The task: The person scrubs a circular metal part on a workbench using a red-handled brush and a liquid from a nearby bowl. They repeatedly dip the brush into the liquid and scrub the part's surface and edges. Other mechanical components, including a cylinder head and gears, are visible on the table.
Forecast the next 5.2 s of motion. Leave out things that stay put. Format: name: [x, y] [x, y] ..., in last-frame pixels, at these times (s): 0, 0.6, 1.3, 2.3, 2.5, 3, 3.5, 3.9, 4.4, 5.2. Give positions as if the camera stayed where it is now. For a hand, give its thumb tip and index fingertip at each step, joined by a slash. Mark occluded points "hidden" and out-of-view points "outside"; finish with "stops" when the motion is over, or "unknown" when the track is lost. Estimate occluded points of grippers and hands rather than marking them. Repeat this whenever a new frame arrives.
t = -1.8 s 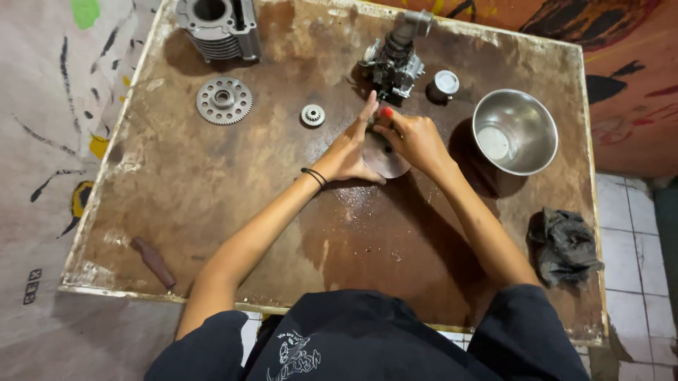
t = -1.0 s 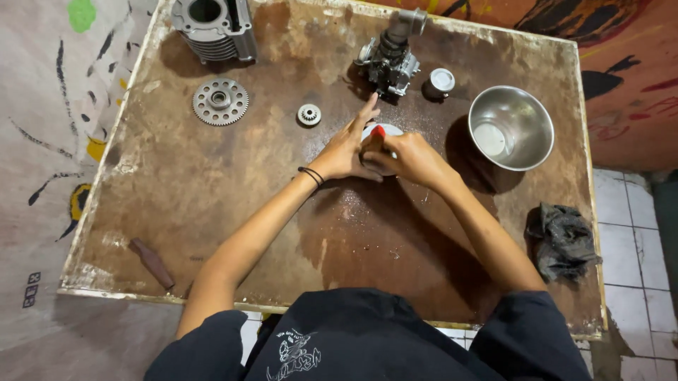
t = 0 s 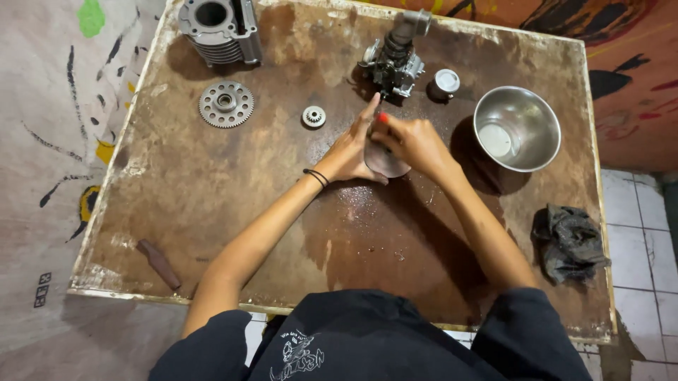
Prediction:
wooden brush with red-tipped handle: [379, 127] [373, 135] [385, 120] [379, 130] [368, 154] [370, 148] [379, 151] [387, 137] [388, 167] [385, 190]
right hand: [377, 137]/[382, 125] [371, 147]/[372, 130] [376, 138]/[381, 126] [376, 140]/[377, 130] [372, 159]/[372, 144] [371, 153]/[372, 145] [380, 155]/[379, 146] [386, 149]/[383, 136] [384, 170]/[379, 157] [393, 183]/[380, 168]

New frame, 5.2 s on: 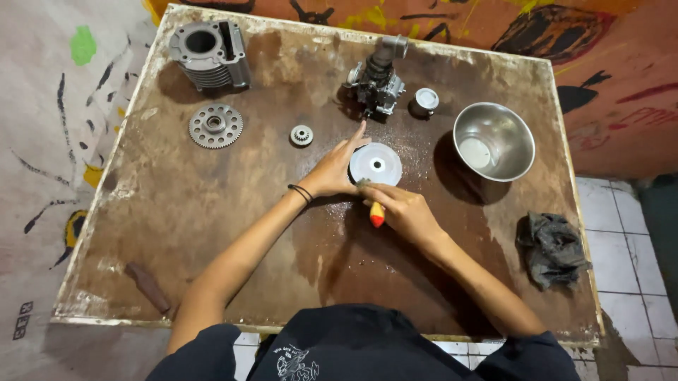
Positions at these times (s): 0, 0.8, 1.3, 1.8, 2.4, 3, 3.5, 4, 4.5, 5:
wooden brush with red-tipped handle: [374, 204] [392, 179] [406, 159] [401, 154] [397, 166] [394, 171] [394, 163] [419, 137] [379, 145] [381, 138]
right hand: [381, 197]/[368, 183] [386, 184]/[383, 172] [395, 168]/[393, 158] [389, 161]/[389, 151] [388, 171]/[388, 161] [387, 177]/[388, 166] [385, 171]/[383, 162] [403, 146]/[405, 138] [375, 154]/[380, 146] [373, 154]/[374, 144]

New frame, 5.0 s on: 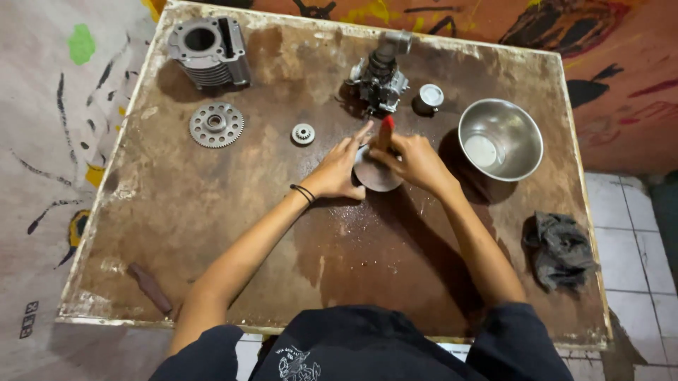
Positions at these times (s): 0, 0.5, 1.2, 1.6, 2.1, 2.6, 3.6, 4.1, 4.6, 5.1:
wooden brush with red-tipped handle: [383, 139] [361, 158] [372, 190] [380, 183] [400, 175] [397, 168] [416, 147] [414, 157] [416, 154] [402, 170]
left hand: [362, 191]/[368, 121] [362, 196]/[377, 130] [371, 191]/[376, 124] [365, 193]/[377, 129] [367, 192]/[379, 133] [366, 189]/[379, 130] stops
right hand: [375, 155]/[376, 144] [363, 170]/[364, 153] [375, 188]/[369, 178] [380, 182]/[375, 170] [394, 181]/[390, 167] [392, 177]/[388, 164] [405, 162]/[402, 150] [402, 169]/[398, 158] [404, 167]/[400, 157] [394, 186]/[388, 176]

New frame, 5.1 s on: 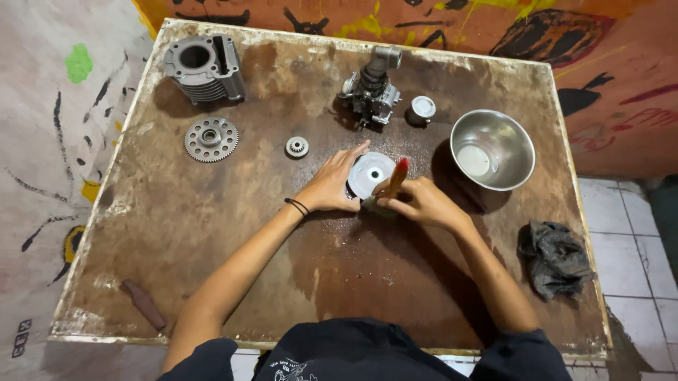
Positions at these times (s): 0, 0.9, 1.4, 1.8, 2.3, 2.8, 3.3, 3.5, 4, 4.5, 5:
wooden brush with red-tipped handle: [393, 183] [394, 173] [390, 184] [399, 177] [401, 167] [400, 171] [408, 164] [403, 174] [397, 167] [391, 177] [399, 167]
right hand: [386, 200]/[380, 189] [384, 188]/[380, 177] [382, 195]/[378, 186] [388, 194]/[384, 184] [392, 179]/[392, 167] [388, 188]/[386, 177] [398, 177]/[397, 166] [392, 184]/[388, 174] [391, 180]/[388, 169] [384, 187]/[381, 176] [389, 180]/[386, 169]

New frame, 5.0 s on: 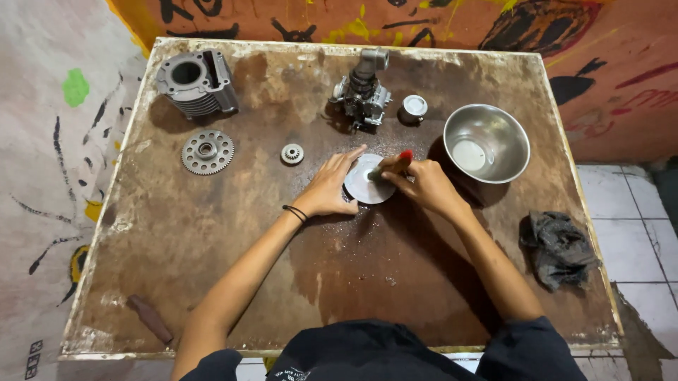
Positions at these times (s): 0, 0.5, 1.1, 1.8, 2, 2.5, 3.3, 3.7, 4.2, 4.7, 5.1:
wooden brush with red-tipped handle: [393, 166] [388, 173] [393, 166] [398, 170] [403, 165] [408, 163] [404, 165] [404, 164] [388, 180] [378, 180] [394, 169]
right hand: [384, 180]/[381, 169] [380, 184]/[377, 174] [386, 180]/[384, 169] [389, 184]/[385, 174] [392, 184]/[387, 173] [397, 176]/[392, 165] [393, 177]/[390, 168] [392, 177]/[388, 167] [379, 192]/[376, 181] [372, 191]/[372, 183] [384, 185]/[381, 174]

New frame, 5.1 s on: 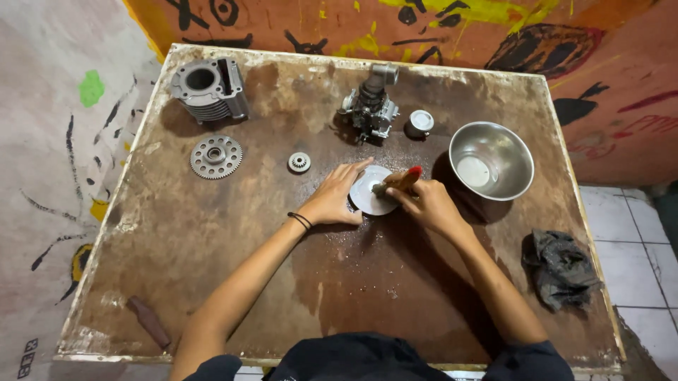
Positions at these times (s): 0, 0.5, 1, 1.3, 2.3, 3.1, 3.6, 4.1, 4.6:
wooden brush with red-tipped handle: [399, 181] [387, 195] [381, 195] [384, 192] [391, 190] [402, 180] [399, 192] [390, 189] [384, 198]
right hand: [390, 196]/[387, 185] [380, 208]/[375, 198] [375, 206]/[372, 196] [378, 204]/[372, 194] [381, 202]/[376, 192] [393, 191]/[390, 183] [387, 201]/[384, 191] [381, 198]/[378, 187] [378, 211]/[374, 201]

